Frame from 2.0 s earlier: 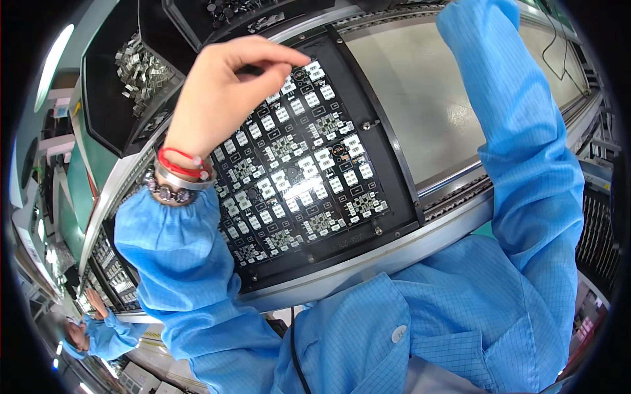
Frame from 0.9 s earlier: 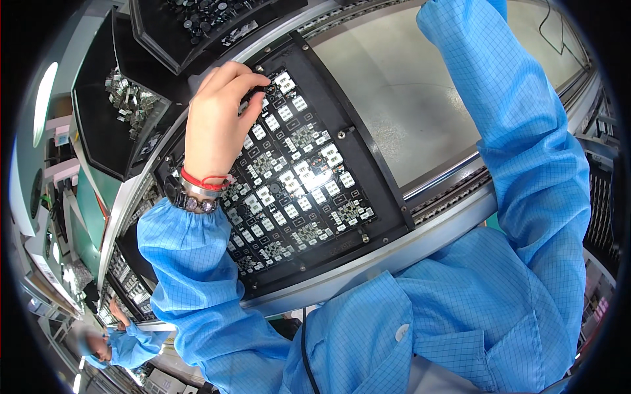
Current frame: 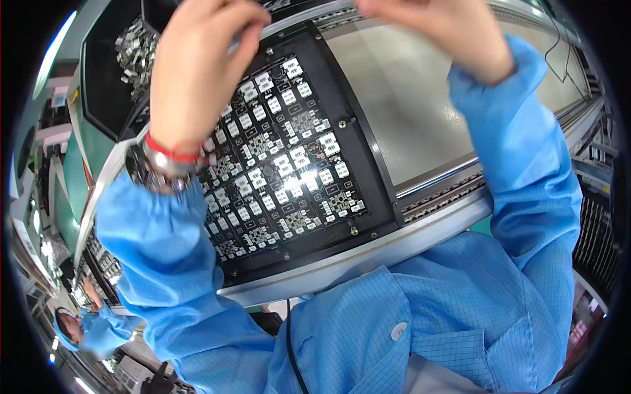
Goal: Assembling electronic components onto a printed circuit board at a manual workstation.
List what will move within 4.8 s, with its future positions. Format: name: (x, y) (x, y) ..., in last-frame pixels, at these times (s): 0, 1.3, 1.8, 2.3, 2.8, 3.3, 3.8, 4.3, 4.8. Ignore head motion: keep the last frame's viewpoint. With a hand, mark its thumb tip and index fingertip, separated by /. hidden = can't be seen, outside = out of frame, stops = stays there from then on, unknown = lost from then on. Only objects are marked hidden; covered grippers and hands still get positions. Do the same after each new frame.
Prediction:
black carrier tray with circuit board panel: (268, 160) (268, 160) (268, 160) (268, 160) (268, 160) (255, 164) (253, 171) (296, 146) (284, 149)
round black buzzer: hidden hidden (302, 144) (297, 159) (292, 161) hidden hidden hidden hidden
bunch of small metal shields: hidden hidden hidden hidden hidden hidden (129, 65) (91, 118) (73, 138)
left hand: (257, 26)/(260, 15) outside (293, 157)/(303, 140) (283, 166)/(292, 153) (280, 168)/(289, 156) (244, 144)/(272, 100) (150, 74)/(140, 43) (96, 120)/(89, 111) (57, 161)/(62, 141)
right hand: (370, 9)/outside (330, 150)/(304, 134) (387, 112)/(363, 79) (376, 128)/(348, 92) (374, 132)/(346, 93) (388, 203)/(369, 191) (393, 200)/(402, 184) (400, 146)/(410, 156) (391, 153)/(400, 161)

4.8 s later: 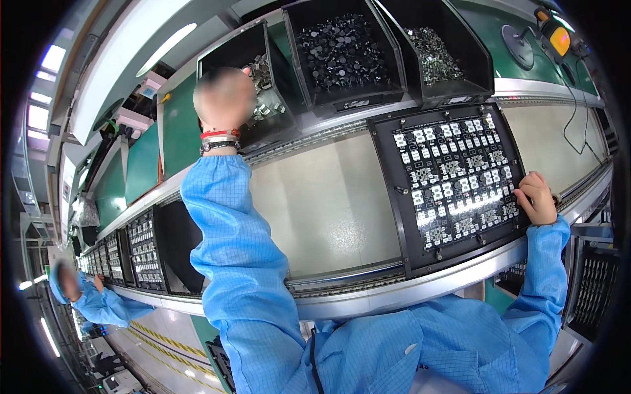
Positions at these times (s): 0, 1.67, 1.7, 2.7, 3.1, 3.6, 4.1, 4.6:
bunch of small metal shields: (246, 79) (386, 260) (384, 259) (356, 265) (362, 266) (364, 261) (358, 244) (353, 241)
small metal shield: hidden (423, 132) (423, 131) (426, 138) (424, 139) (420, 140) (406, 132) (406, 132)
left hand: (212, 84)/(229, 73) (392, 242)/(406, 220) (389, 242)/(405, 223) (359, 248)/(379, 258) (360, 255)/(387, 257) (364, 248)/(378, 249) (355, 231)/(374, 234) (353, 232)/(368, 230)
right hand: (518, 191)/(523, 196) (419, 137)/(412, 128) (417, 136)/(410, 128) (415, 142)/(395, 125) (415, 142)/(398, 127) (413, 143)/(401, 130) (395, 171)/(381, 147) (365, 245)/(347, 222)

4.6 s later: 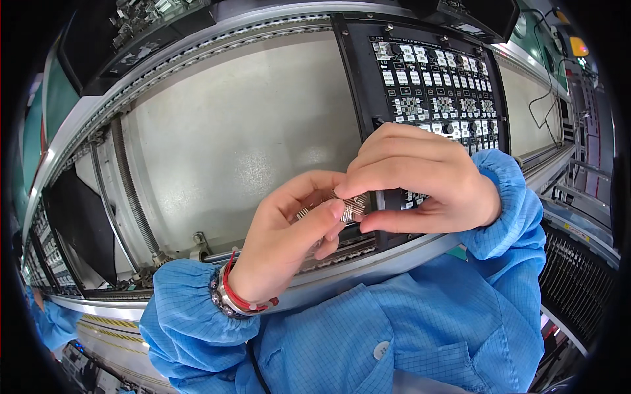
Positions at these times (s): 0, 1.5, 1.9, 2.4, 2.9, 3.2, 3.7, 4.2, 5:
black carrier tray with circuit board panel: (434, 120) (433, 121) (417, 116) stops
bunch of small metal shields: (337, 210) (349, 226) (323, 215) (300, 217) (297, 217) (301, 217) (296, 216) (284, 226) (271, 212)
small metal shield: (357, 205) (438, 83) (394, 124) (377, 133) (358, 137) (355, 141) (341, 142) (321, 142) (321, 142)
small metal shield: hidden hidden hidden hidden hidden hidden hidden (302, 229) (360, 42)
left hand: (340, 198)/(354, 187) (349, 221)/(358, 167) (320, 212)/(342, 171) (297, 207)/(326, 201) (292, 208)/(325, 197) (294, 210)/(326, 198) (292, 209)/(322, 198) (297, 226)/(324, 214) (279, 211)/(301, 188)
right hand: (364, 220)/(344, 191) (439, 109)/(413, 67) (407, 128)/(384, 109) (390, 142)/(363, 125) (377, 147)/(349, 121) (371, 155)/(352, 127) (361, 158)/(342, 130) (327, 251)/(301, 223) (373, 50)/(347, 27)

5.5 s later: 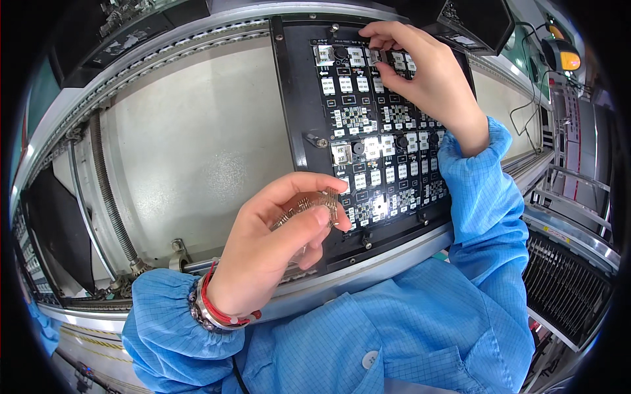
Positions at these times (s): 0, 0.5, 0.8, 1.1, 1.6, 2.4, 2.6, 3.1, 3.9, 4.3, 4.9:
black carrier tray with circuit board panel: (384, 133) (384, 133) (384, 133) (384, 133) (384, 133) (384, 133) (384, 133) (384, 133) (386, 131) (364, 136) (364, 136)
bunch of small metal shields: (311, 209) (311, 211) (315, 213) (317, 213) (322, 214) (306, 222) (303, 219) (284, 201) (273, 185) stops
small metal shield: (376, 56) (369, 55) (366, 55) (363, 54) (358, 56) (355, 63) stops
small metal shield: hidden hidden hidden hidden hidden (350, 219) (353, 211) (375, 190) (435, 151) (422, 137) (399, 142)
left hand: (325, 208)/(341, 187) (326, 210)/(342, 189) (332, 211)/(347, 190) (333, 214)/(352, 192) (337, 217)/(355, 188) (345, 224)/(342, 179) (345, 222)/(342, 179) (320, 204)/(309, 174) (277, 131)/(294, 133) (264, 141)/(295, 142) (263, 146)/(295, 141)

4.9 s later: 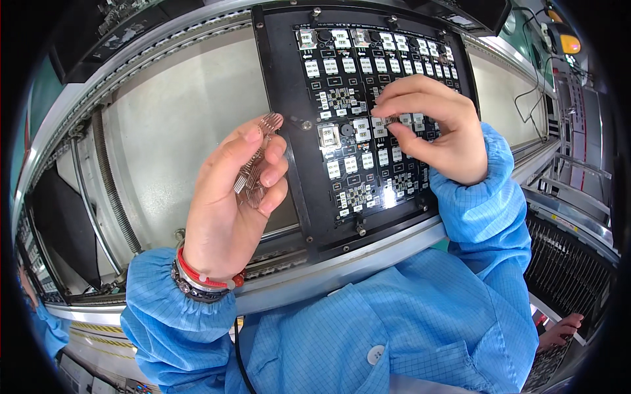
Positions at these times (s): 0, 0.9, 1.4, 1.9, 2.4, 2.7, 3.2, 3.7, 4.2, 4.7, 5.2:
bunch of small metal shields: (255, 165) (284, 173) (304, 182) (300, 199) (203, 167) (243, 164) (264, 186) (280, 187) (299, 185) (324, 192) (364, 227)
small metal shield: (391, 121) (379, 128) hidden hidden hidden hidden hidden hidden hidden hidden (395, 142)
small metal shield: hidden hidden (341, 177) (301, 181) (390, 92) (409, 54) (382, 49) (382, 49) (385, 49) (398, 48) (400, 45)
left hand: (247, 128)/(282, 122) (281, 136)/(306, 123) (343, 180)/(342, 157) (331, 208)/(324, 181) (194, 130)/(208, 125) (231, 137)/(255, 106) (251, 143)/(280, 125) (271, 147)/(295, 127) (292, 150)/(314, 130) (320, 152)/(347, 131) (381, 189)/(360, 129)
right hand: (400, 127)/(382, 113) (385, 143)/(372, 111) (385, 185)/(366, 134) (353, 211)/(340, 199) (438, 109)/(438, 89) (438, 63)/(433, 48) (399, 59)/(393, 30) (401, 59)/(394, 29) (403, 60)/(401, 29) (418, 65)/(422, 39) (393, 203)/(382, 180)

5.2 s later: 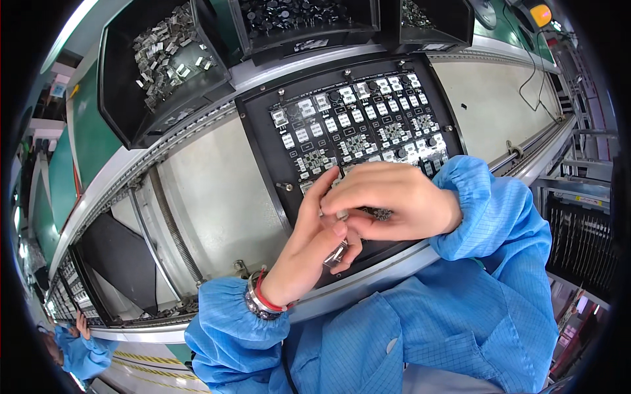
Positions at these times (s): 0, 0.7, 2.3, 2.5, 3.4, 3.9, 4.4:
bunch of small metal shields: (335, 246) (317, 229) (365, 232) (376, 244) (381, 217) (387, 226) (414, 221)
small metal shield: (340, 216) (390, 165) hidden hidden hidden (405, 176) (405, 176)
small metal shield: hidden hidden hidden (392, 224) (407, 208) (418, 209) (434, 210)
left hand: (333, 212)/(329, 171) (305, 205)/(322, 201) (368, 216)/(379, 183) (385, 224)/(380, 179) (400, 219)/(395, 196) (411, 225)/(403, 201) (423, 223)/(422, 197)
right hand: (352, 224)/(330, 205) (403, 171)/(386, 157) (401, 217)/(391, 189) (401, 231)/(388, 221) (411, 220)/(407, 203) (423, 218)/(424, 200) (436, 216)/(434, 198)

